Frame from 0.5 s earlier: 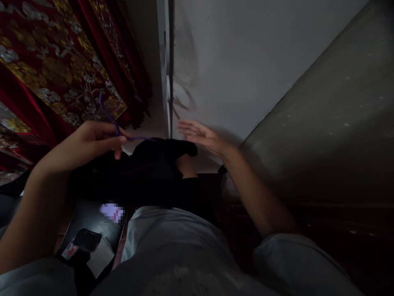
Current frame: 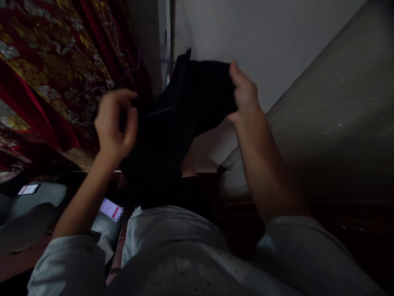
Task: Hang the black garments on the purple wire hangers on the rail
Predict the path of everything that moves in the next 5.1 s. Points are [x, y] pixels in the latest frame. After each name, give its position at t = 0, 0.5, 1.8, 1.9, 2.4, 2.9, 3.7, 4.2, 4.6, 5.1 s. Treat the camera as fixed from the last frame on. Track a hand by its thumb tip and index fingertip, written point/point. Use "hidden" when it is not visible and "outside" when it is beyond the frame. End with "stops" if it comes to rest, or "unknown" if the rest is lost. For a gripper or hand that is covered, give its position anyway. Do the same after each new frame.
black garment: [172, 119] [185, 127] [180, 129] [180, 129] [176, 128] [177, 126] [167, 125] [179, 127] [172, 123] [184, 130]
purple wire hanger: [151, 86] hidden [171, 93] stops
left hand: [139, 113]/[137, 99] [173, 157]/[173, 153] [175, 175]/[175, 173] [175, 176]/[174, 172] [178, 174]/[176, 174] [176, 173]/[176, 172] [171, 169]/[173, 169] [183, 99]/[180, 100] [115, 136]/[123, 142] [162, 147]/[161, 150]

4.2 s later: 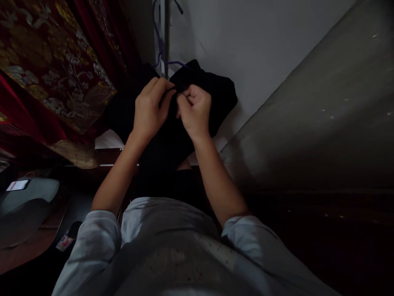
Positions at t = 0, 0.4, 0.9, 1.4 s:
black garment: [172, 119] [166, 114] [178, 123] [176, 144]
left hand: [176, 87]/[173, 89] [106, 129]/[115, 135] [155, 140]/[154, 143] [166, 146]/[167, 147]
right hand: [173, 94]/[176, 105] [167, 147]/[168, 152] [190, 141]/[191, 146] [180, 139]/[179, 140]

